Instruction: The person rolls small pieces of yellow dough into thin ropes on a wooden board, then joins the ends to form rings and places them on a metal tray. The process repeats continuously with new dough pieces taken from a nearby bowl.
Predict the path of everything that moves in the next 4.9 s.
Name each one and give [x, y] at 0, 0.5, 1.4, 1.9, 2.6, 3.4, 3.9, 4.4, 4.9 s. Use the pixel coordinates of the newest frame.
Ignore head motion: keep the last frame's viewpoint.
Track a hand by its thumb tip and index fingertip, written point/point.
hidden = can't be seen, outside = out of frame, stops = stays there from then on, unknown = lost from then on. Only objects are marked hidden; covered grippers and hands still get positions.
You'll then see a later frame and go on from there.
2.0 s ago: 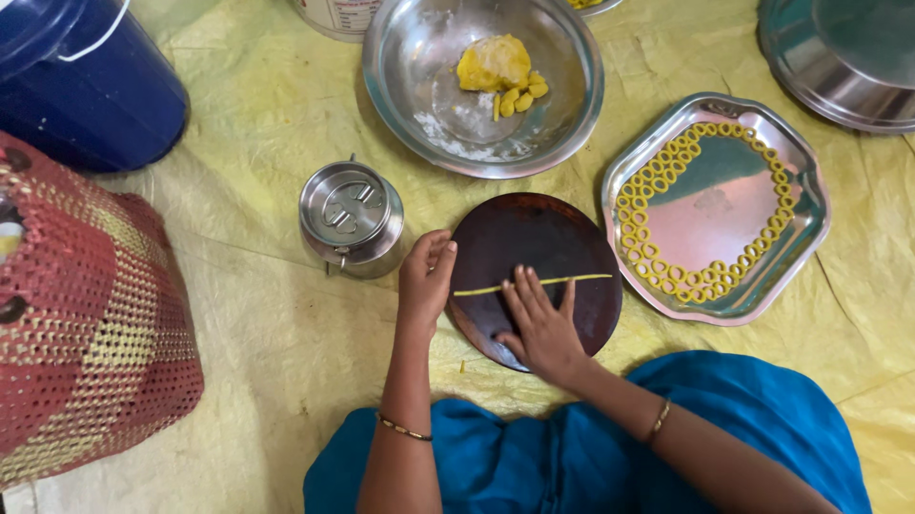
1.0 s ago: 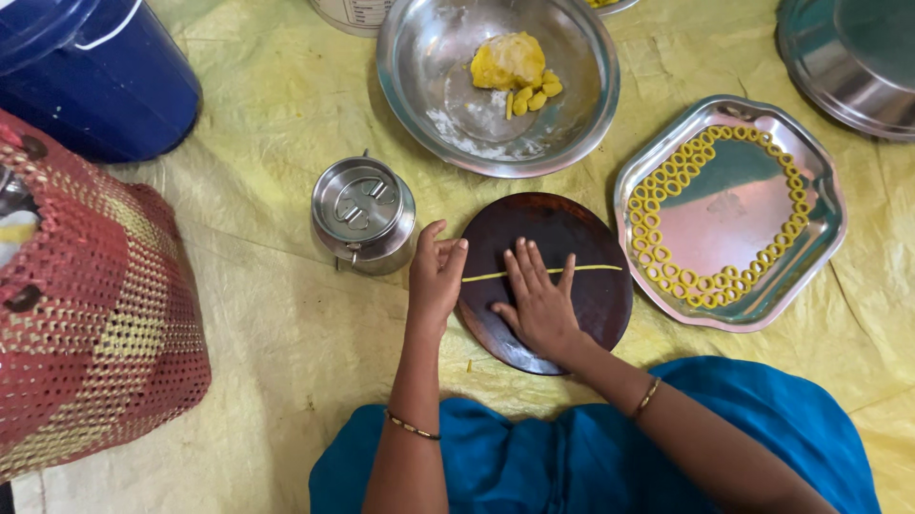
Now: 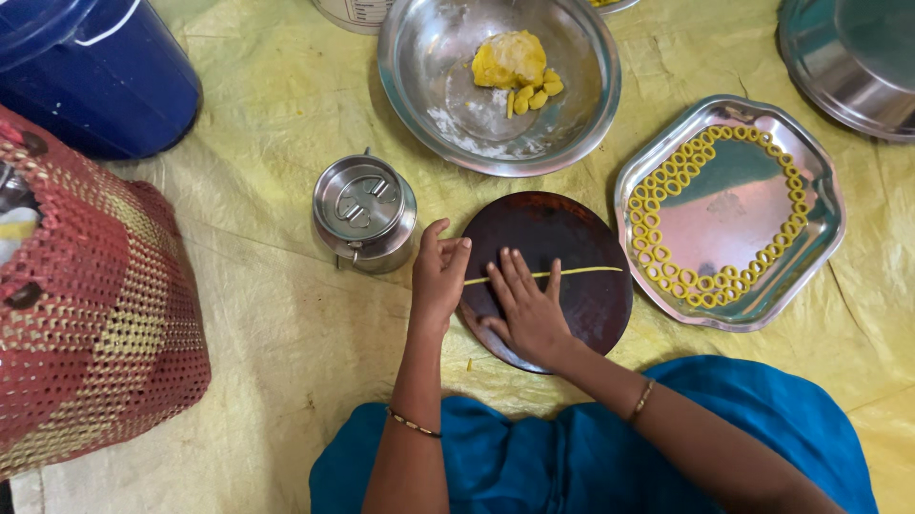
thin yellow dough rope: [543, 274] [544, 304] [541, 287] [538, 274] [540, 268] [546, 297] [541, 271] [542, 307] [538, 276]
left hand: [466, 242]/[451, 222] [467, 242]/[451, 223] [464, 243]/[447, 223] [443, 233]/[441, 223] [452, 233]/[450, 221] [456, 233]/[454, 222] [459, 237]/[457, 226] stops
right hand: [484, 320]/[493, 265] [474, 383]/[479, 320] [460, 342]/[474, 283] [436, 265]/[434, 222] [445, 242]/[442, 197] [478, 327]/[480, 270] [471, 259]/[475, 208] [500, 328]/[501, 272] [494, 251]/[500, 203]

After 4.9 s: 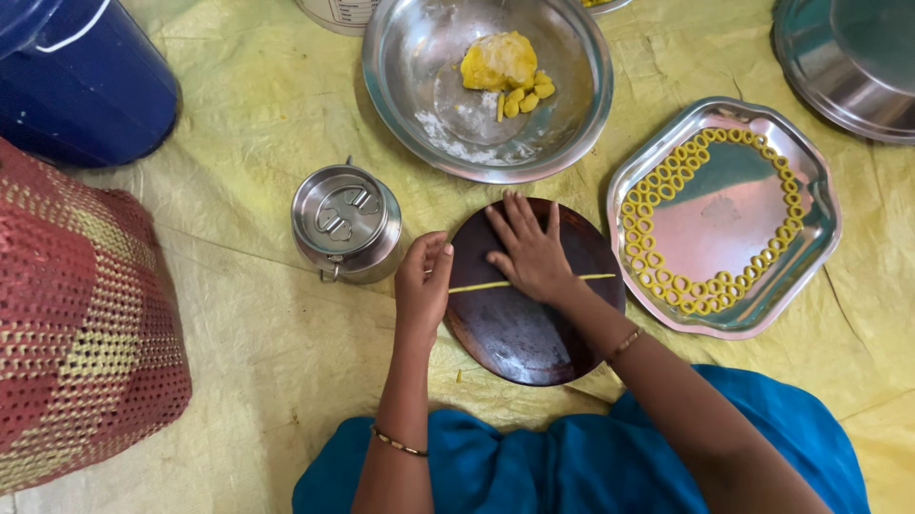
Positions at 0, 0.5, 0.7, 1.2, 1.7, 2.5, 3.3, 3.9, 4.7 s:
thin yellow dough rope: [530, 281] [533, 321] [528, 300] [527, 314] [525, 318] [521, 316] [502, 315] [503, 312] [494, 323]
left hand: [449, 248]/[447, 237] [448, 246]/[445, 235] [446, 251]/[444, 240] [449, 252]/[447, 240] [444, 255]/[441, 243] [440, 253]/[434, 241] [546, 318]/[543, 293] [541, 306]/[537, 303] [550, 302]/[554, 299]
right hand: [485, 256]/[491, 207] [528, 330]/[529, 274] [523, 279]/[526, 230] [520, 311]/[522, 258] [545, 295]/[547, 245] [594, 298]/[603, 254] [590, 300]/[593, 296] [594, 295]/[594, 285] [564, 303]/[565, 286]

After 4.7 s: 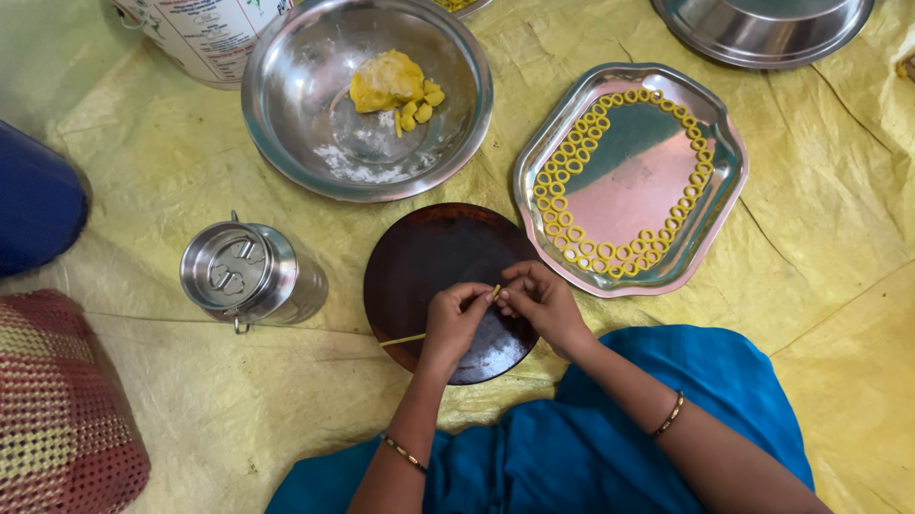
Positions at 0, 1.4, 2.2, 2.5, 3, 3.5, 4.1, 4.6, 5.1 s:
small yellow dough ring: hidden [492, 300] [499, 303] [498, 304] [500, 297] [496, 304] [482, 285] [481, 279] [473, 279]
left hand: [491, 295]/[496, 291] [484, 302]/[486, 304] [494, 300]/[496, 288] [492, 296]/[495, 292] [489, 291]/[496, 297] [493, 297]/[498, 302] [482, 292]/[488, 279] [473, 286]/[482, 271] [461, 284]/[476, 272]
right hand: [506, 292]/[505, 276] [493, 310]/[487, 295] [502, 301]/[496, 274] [502, 303]/[495, 274] [507, 296]/[504, 267] [501, 298]/[497, 273] [513, 282]/[509, 258] [502, 292]/[499, 274] [503, 293]/[498, 277]

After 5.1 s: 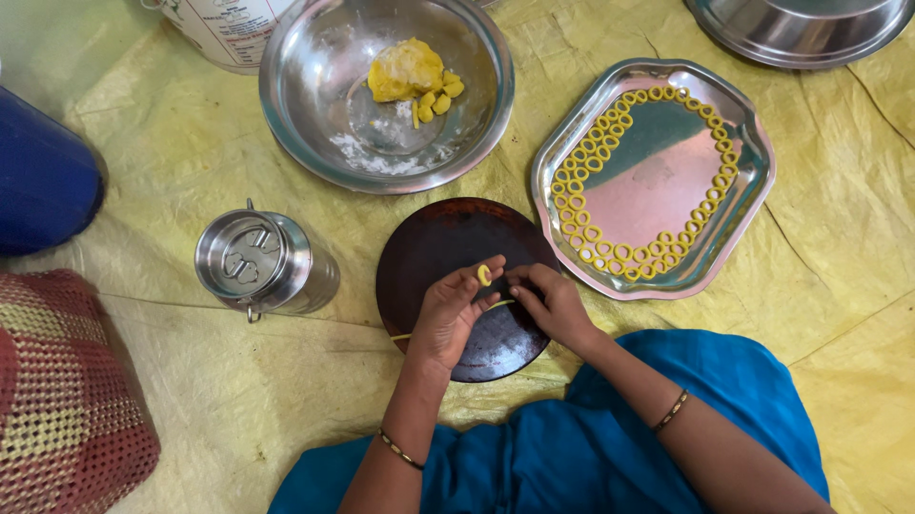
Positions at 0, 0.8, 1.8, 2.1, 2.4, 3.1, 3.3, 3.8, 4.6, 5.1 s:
small yellow dough ring: [485, 276] [482, 271] [480, 271] [482, 280] [487, 274] [504, 285] [508, 286] [584, 226] [683, 223] [679, 225]
left hand: [473, 281]/[488, 269] [468, 275]/[483, 274] [487, 288]/[486, 267] [481, 278]/[489, 270] [476, 276]/[488, 272] [488, 310]/[502, 286] [492, 310]/[510, 285] [489, 292]/[497, 284] [475, 296]/[478, 292] [470, 299]/[473, 295]
right hand: [515, 291]/[510, 274] [517, 290]/[512, 278] [524, 279]/[512, 275] [522, 281]/[509, 277] [521, 281]/[510, 274] [510, 299]/[511, 269] [514, 298]/[514, 272] [587, 237]/[590, 214] [682, 218]/[683, 204] [678, 225]/[675, 208]

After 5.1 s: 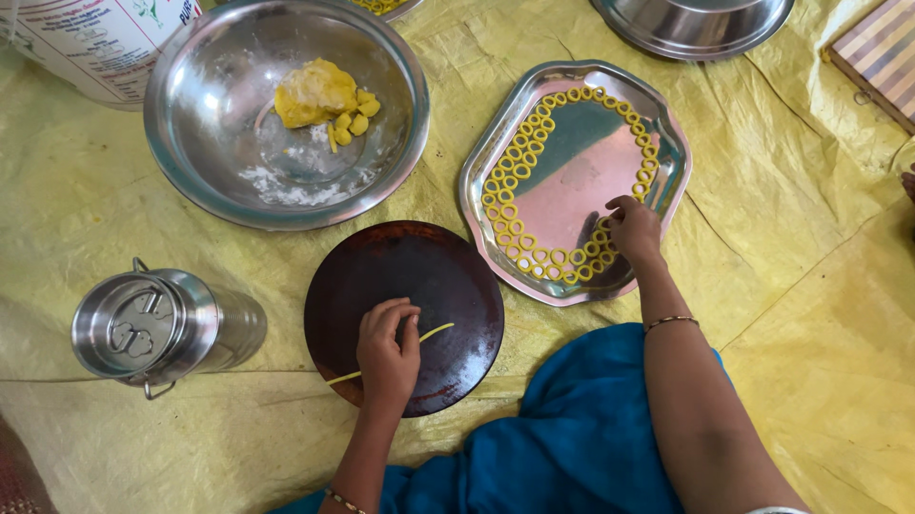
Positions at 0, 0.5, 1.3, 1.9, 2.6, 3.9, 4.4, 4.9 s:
thin yellow dough rope: [392, 358] [392, 358] [402, 349] [394, 334] [402, 300] [395, 340] stops
left hand: [412, 318]/[416, 314] [411, 318]/[414, 311] [370, 293]/[355, 279] [421, 318]/[416, 293] [421, 296]/[423, 295] [429, 304]/[437, 300] [429, 308]/[433, 310] [423, 302]/[426, 300]
right hand: [611, 218]/[606, 202] [625, 223]/[617, 193] [455, 323]/[446, 302] [463, 296]/[460, 285] [445, 290]/[445, 278] [445, 300]/[430, 284] [436, 312]/[424, 299] [446, 297]/[438, 286]

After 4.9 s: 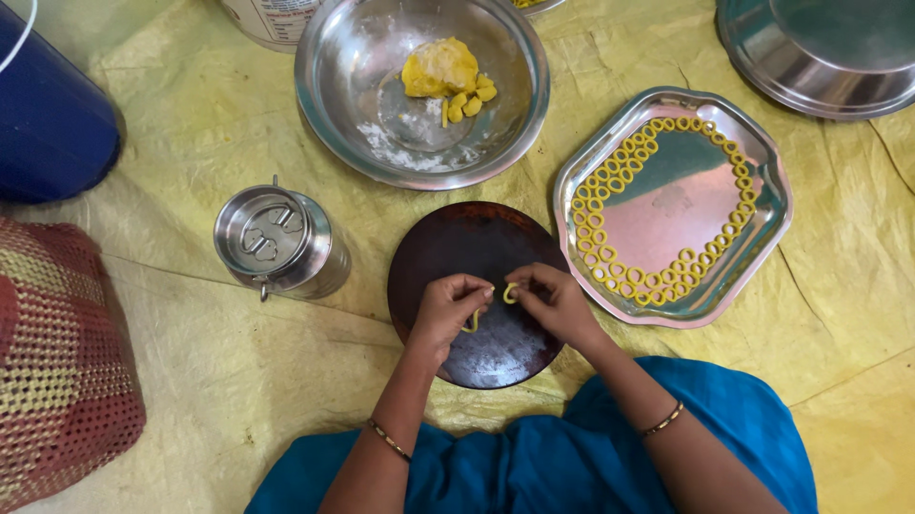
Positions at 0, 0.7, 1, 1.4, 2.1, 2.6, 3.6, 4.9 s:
thin yellow dough rope: [475, 320] [476, 307] [474, 301] [475, 315] [474, 314] [475, 317] [477, 312] [476, 276]
small yellow dough ring: [510, 293] [507, 301] [501, 296] [505, 297] [502, 299] [490, 286] [482, 277] [503, 273]
left hand: [490, 292]/[493, 291] [505, 297]/[500, 287] [497, 293]/[492, 289] [501, 299]/[500, 294] [494, 292]/[502, 300] [478, 281]/[491, 286] [475, 274]/[485, 277] [494, 287]/[499, 271]
right hand: [514, 292]/[509, 280] [511, 292]/[503, 262] [512, 294]/[508, 264] [516, 288]/[512, 265] [511, 290]/[505, 271] [516, 284]/[509, 264] [613, 308]/[618, 299] [532, 271]/[510, 277]

